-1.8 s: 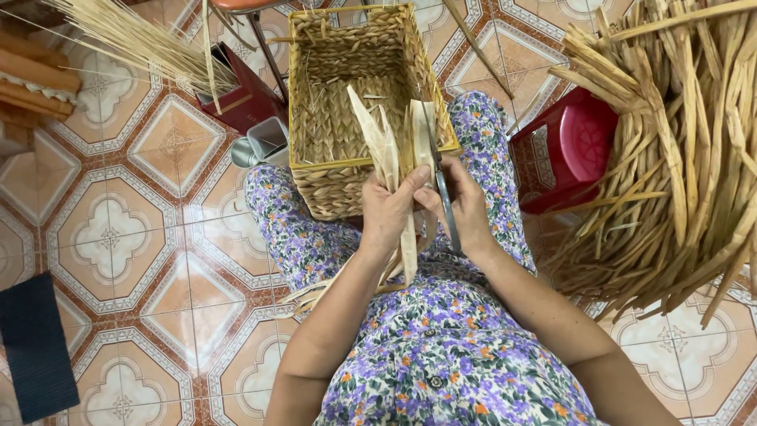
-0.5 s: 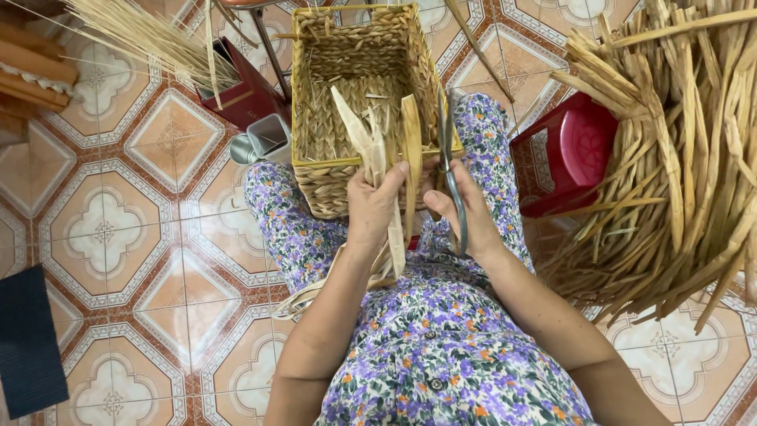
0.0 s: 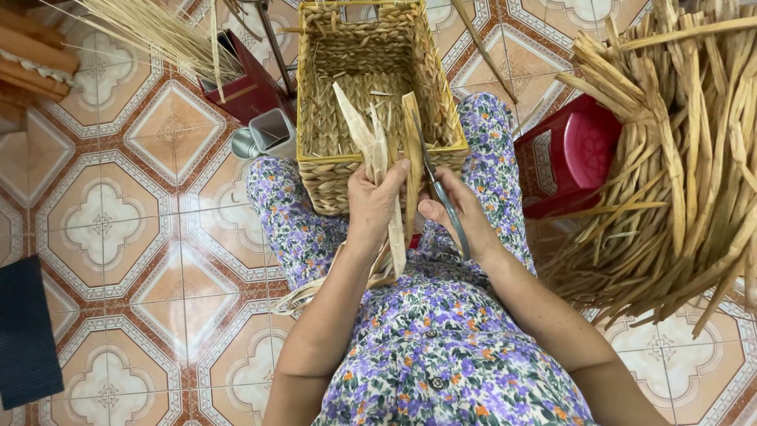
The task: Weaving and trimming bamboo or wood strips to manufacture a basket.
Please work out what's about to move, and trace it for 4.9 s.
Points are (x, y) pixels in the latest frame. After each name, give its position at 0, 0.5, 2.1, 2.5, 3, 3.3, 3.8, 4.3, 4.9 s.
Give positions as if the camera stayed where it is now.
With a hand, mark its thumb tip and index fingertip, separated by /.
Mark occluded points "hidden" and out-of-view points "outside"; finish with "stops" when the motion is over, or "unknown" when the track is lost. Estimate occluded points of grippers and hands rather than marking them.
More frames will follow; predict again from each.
metal scissors: (436, 189) (441, 180) (505, 148) (568, 143) (593, 166) (605, 160) (599, 158) stops
bunch of pale split fiber strips: (380, 175) (391, 175) outside (384, 131) (382, 134) (391, 136) stops
left hand: (404, 164)/(405, 160) (416, 169)/(417, 161) outside (379, 154)/(368, 142) (392, 153)/(372, 139) (389, 131)/(378, 109) (357, 84)/(345, 88) (348, 66)/(350, 55) (362, 92)/(351, 83)
right hand: (420, 206)/(420, 183) (427, 197)/(424, 177) (498, 152)/(484, 147) (557, 142)/(547, 140) (578, 163)/(596, 162) (588, 171)/(617, 162) (582, 173)/(615, 164) stops

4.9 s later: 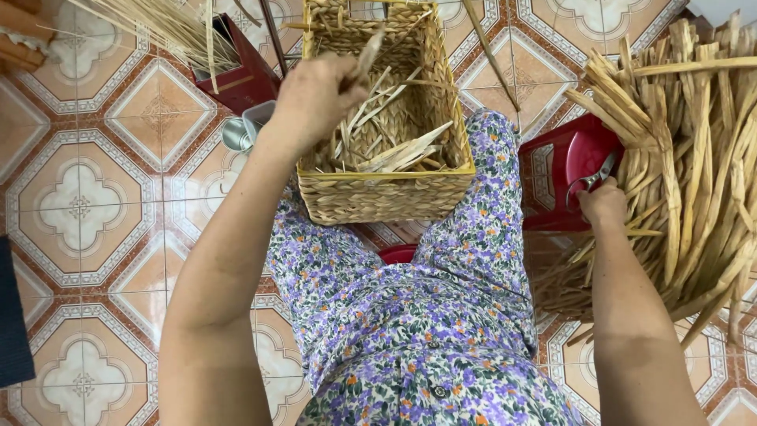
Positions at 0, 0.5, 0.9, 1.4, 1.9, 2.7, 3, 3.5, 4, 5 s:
metal scissors: (593, 180) (590, 180) (589, 175) (589, 179) (589, 176) (587, 176) (589, 175) (589, 176) (589, 186) (527, 158)
thin pale fiber strip: hidden hidden hidden hidden hidden hidden hidden hidden (423, 56) (522, 108)
left hand: (366, 103)/(355, 92) (385, 96)/(386, 74) (386, 84)/(384, 76) (373, 80)/(363, 74) (366, 73)/(364, 68) (358, 82)/(349, 81) (385, 76)/(369, 72) (397, 116)/(384, 108) (389, 72)/(389, 70) (462, 119)/(465, 117)
right hand: (578, 194)/(606, 188) (573, 194)/(605, 183) (572, 194)/(604, 179) (572, 199)/(604, 182) (572, 195)/(605, 178) (570, 194)/(601, 177) (571, 193)/(602, 178) (572, 196)/(604, 179) (583, 188)/(597, 179) (511, 182)/(513, 151)

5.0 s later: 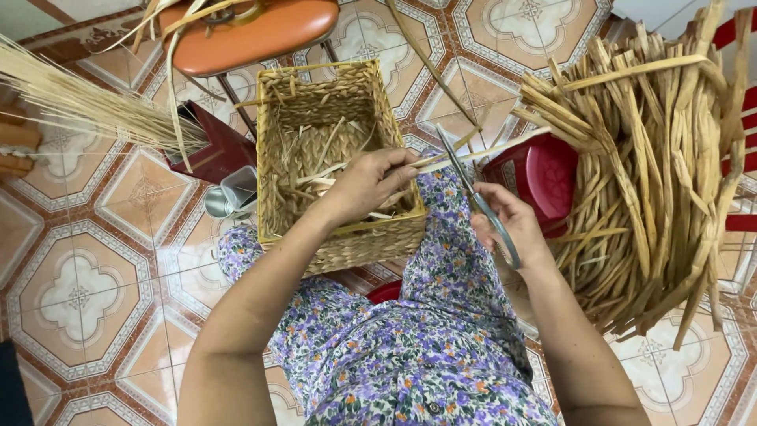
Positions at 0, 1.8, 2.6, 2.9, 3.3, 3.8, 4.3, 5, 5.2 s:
woven basket with yellow rim: (335, 166) (335, 166) (335, 166) (335, 166) (335, 166) (335, 166) (335, 166) (353, 163) (360, 156)
metal scissors: (479, 201) (549, 195) stops
long flat fiber strip: hidden hidden hidden hidden hidden (415, 189) (507, 223) (450, 210) (457, 187)
left hand: (415, 173)/(418, 169) (347, 232)/(338, 211) (324, 204)/(320, 186) (341, 193)/(341, 186) (349, 214)/(343, 207) (357, 215)/(358, 206) (330, 245)/(328, 231) (309, 248)/(302, 232) (311, 236)/(307, 230)
right hand: (474, 219)/(472, 188) (391, 391)/(286, 312) (582, 256)/(561, 242) (511, 229)/(499, 221) (445, 216)/(434, 209) (471, 172)/(468, 168) (706, 212)/(704, 210) (446, 220)/(444, 206) (439, 214)/(435, 219)

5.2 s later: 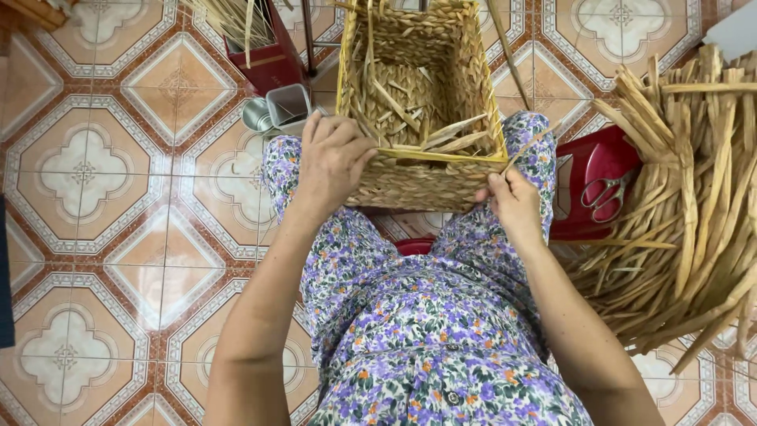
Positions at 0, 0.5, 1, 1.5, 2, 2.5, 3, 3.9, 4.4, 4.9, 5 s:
woven basket with yellow rim: (420, 106) (429, 146) (414, 134) (410, 134) (403, 135) (409, 133) stops
long flat fiber strip: (520, 154) (538, 178) (487, 212) (429, 229) (432, 225) (415, 224) (412, 220) (408, 214) stops
left hand: (376, 155)/(373, 146) (387, 208)/(387, 196) (338, 184)/(336, 173) (348, 189)/(351, 176) (360, 190)/(353, 173) (347, 192)/(350, 181) (348, 187)/(347, 175) (349, 195)/(350, 179) stops
right hand: (493, 177)/(486, 183) (540, 200)/(535, 179) (496, 232)/(482, 222) (445, 244)/(431, 256) (450, 242)/(439, 257) (436, 238)/(430, 259) (433, 232)/(429, 255) (428, 223)/(426, 248) (436, 220)/(437, 246) stops

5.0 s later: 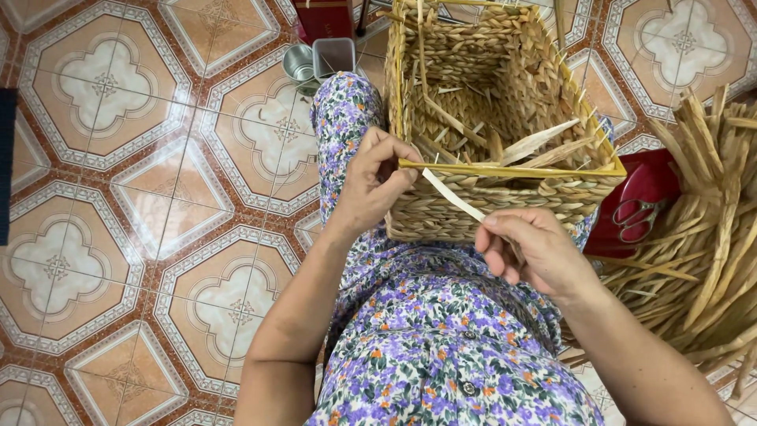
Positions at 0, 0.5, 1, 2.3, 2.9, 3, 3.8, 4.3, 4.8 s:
long flat fiber strip: (464, 206) (456, 204) (445, 186) (468, 207) (485, 231) (485, 231) (480, 239) (450, 217) (421, 241)
left hand: (410, 172)/(413, 163) (416, 177)/(417, 164) (416, 172)/(421, 158) (404, 158)/(396, 155) (392, 181)/(396, 170) (393, 181)/(396, 171) (390, 185)/(388, 186) (377, 191)/(376, 178) (370, 187)/(371, 176)
right hand: (492, 219)/(484, 245) (467, 205)/(456, 180) (463, 209)/(438, 177) (449, 158)/(450, 142) (413, 173)/(421, 178) (412, 179)/(420, 183) (406, 184)/(410, 184) (440, 230)/(465, 208) (434, 272)/(427, 237)

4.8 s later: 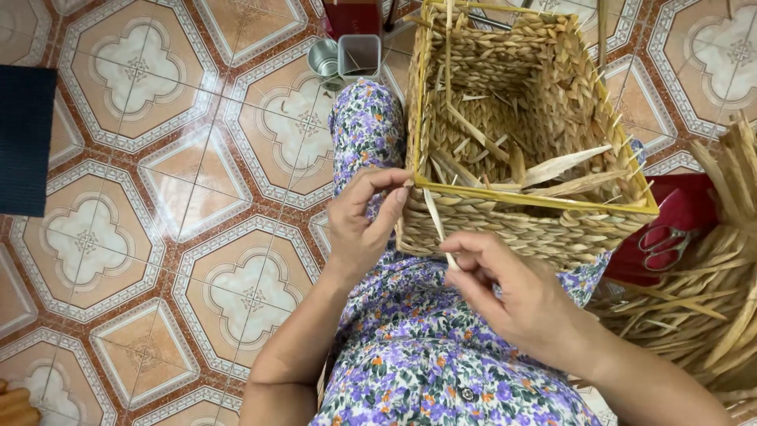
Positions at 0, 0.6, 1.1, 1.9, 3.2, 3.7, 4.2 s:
woven basket with yellow rim: (520, 135) (508, 140) (519, 137) (529, 126) (513, 112) (509, 116) (508, 117)
long flat fiber strip: (444, 243) (471, 147) (496, 61) (542, 137) (540, 87) (488, 70) (504, 99)
left hand: (396, 184)/(399, 173) (422, 172)/(426, 154) (428, 199)/(428, 191) (443, 190)/(446, 184) (428, 163)/(432, 153) (430, 160)/(432, 155) (435, 175)/(432, 159)
right hand: (454, 275)/(450, 239) (440, 184)/(401, 170) unknown

